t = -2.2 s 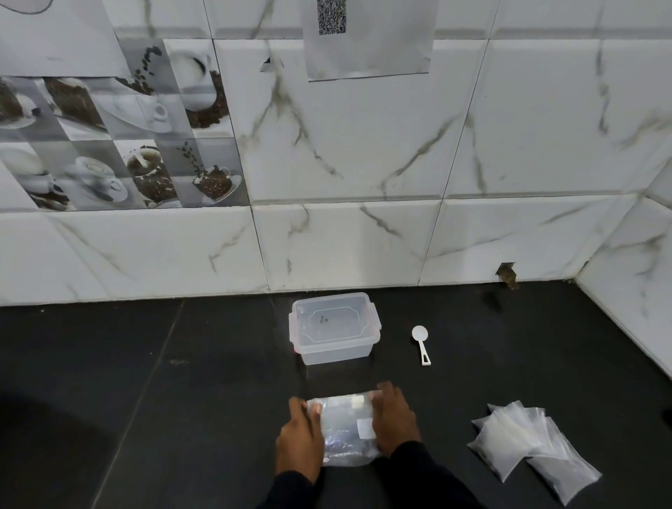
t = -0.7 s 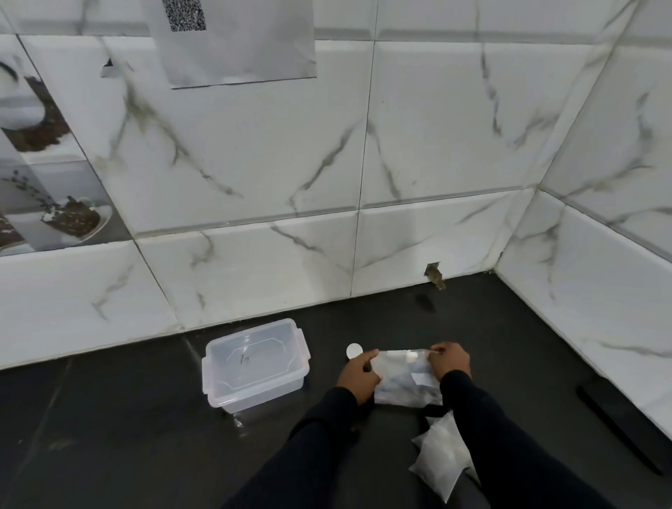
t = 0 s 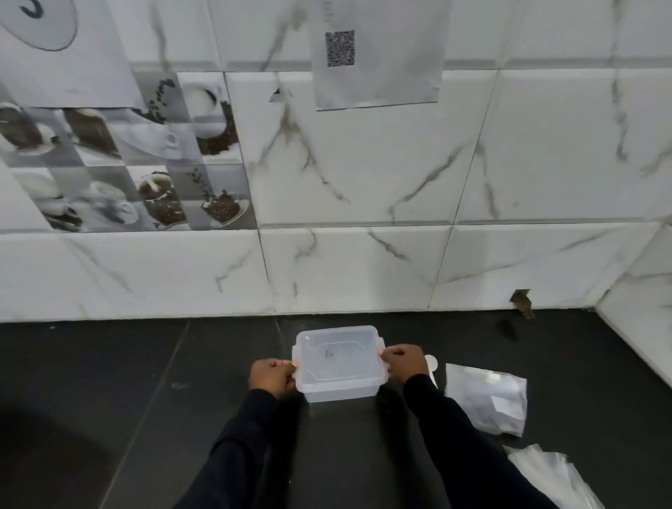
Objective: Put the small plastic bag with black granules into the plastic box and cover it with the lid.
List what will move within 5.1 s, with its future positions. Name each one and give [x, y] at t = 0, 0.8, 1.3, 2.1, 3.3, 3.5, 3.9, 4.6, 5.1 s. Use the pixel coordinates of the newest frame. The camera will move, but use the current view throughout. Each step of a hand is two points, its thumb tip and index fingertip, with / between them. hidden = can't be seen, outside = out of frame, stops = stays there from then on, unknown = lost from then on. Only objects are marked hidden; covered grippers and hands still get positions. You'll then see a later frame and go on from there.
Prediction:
clear plastic box with red latches: [339, 370] [345, 433] [340, 415] stops
clear plastic lid: [339, 357] [343, 428] [343, 474] outside stops
small clear bag of granules: [536, 470] [536, 470] [536, 470] [536, 470] [523, 497] [515, 499] [471, 463] [330, 408] [328, 412]
small clear bag of granules: [541, 486] [541, 486] [541, 486] [541, 486] [554, 489] [542, 489] [494, 463] [355, 409] [358, 414]
left hand: [294, 376]/[295, 376] [292, 432]/[292, 430] [288, 480]/[294, 472] outside/[340, 502] [507, 504]/[504, 498] [503, 501]/[491, 502] [464, 467]/[462, 465] [318, 395]/[322, 392] [322, 394]/[321, 388]
right hand: [384, 360]/[387, 368] [396, 441]/[392, 427] [404, 483]/[412, 471] [460, 485]/[462, 479] outside/[556, 496] outside/[550, 496] [497, 478]/[493, 478] [367, 406]/[367, 401] [355, 410]/[358, 414]

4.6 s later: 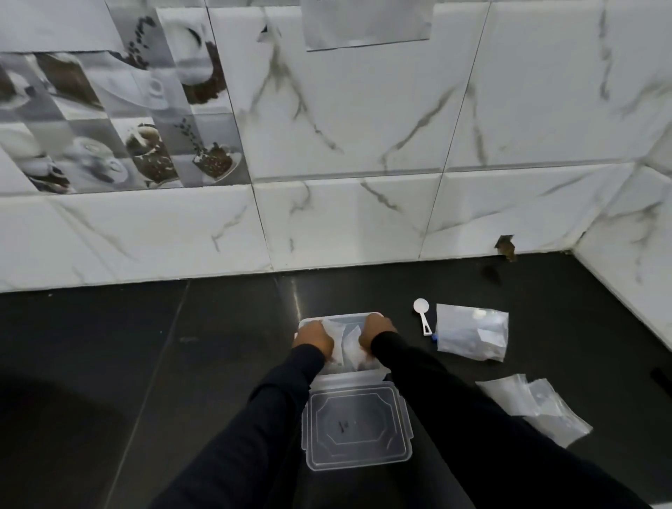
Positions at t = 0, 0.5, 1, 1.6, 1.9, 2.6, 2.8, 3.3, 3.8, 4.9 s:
small clear bag of brown granules: [507, 395] [507, 395] [507, 395] [530, 397] [507, 371] [339, 349] [335, 350] [327, 353] stops
small clear bag of dark pieces: [545, 400] [545, 400] [545, 400] [548, 399] [536, 373] [363, 350] [348, 353] [356, 353] [365, 352] [365, 352]
small clear bag of black granules: [562, 423] [562, 423] [562, 423] [562, 423] [562, 423] [562, 423] [562, 423] [562, 423] [546, 410] [504, 341]
left hand: [323, 334]/[326, 332] [326, 333]/[325, 329] [451, 346]/[447, 346] [508, 397]/[508, 392] [482, 366]/[486, 374] [318, 336]/[322, 342] [326, 337]/[325, 332] [391, 324]/[385, 320] [530, 417]/[507, 386] [487, 341]/[487, 349]
right hand: [368, 340]/[367, 338] [357, 345]/[359, 349] [507, 389]/[500, 399] [537, 396]/[556, 419] [543, 379]/[548, 388] [373, 335]/[372, 335] [365, 333]/[360, 336] [411, 327]/[423, 335] [529, 419]/[574, 436] [509, 353]/[511, 351]

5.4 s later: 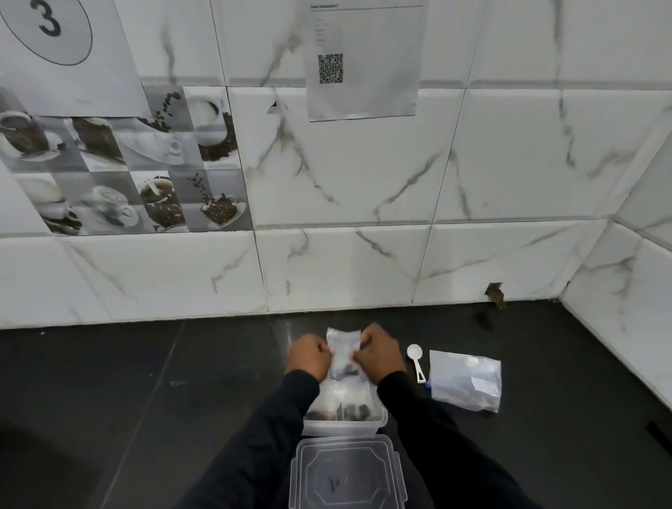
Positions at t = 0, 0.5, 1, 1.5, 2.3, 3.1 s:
clear plastic box with red latches: [344, 404] [344, 404] [344, 404] [344, 404] [338, 402] [335, 386]
clear plastic lid: [346, 475] [346, 475] [344, 488] [341, 392] [338, 389] [335, 373]
small clear bag of black granules: [343, 354] [336, 392] [336, 392] hidden hidden hidden
left hand: [325, 351]/[324, 363] [289, 389]/[279, 414] [291, 440]/[296, 478] [302, 406]/[292, 390] [293, 407]/[288, 413] [296, 393]/[286, 399]
right hand: [360, 357]/[361, 349] [376, 387]/[379, 398] [392, 450]/[401, 482] [385, 402]/[390, 388] [380, 403]/[386, 390] [374, 373]/[380, 372]

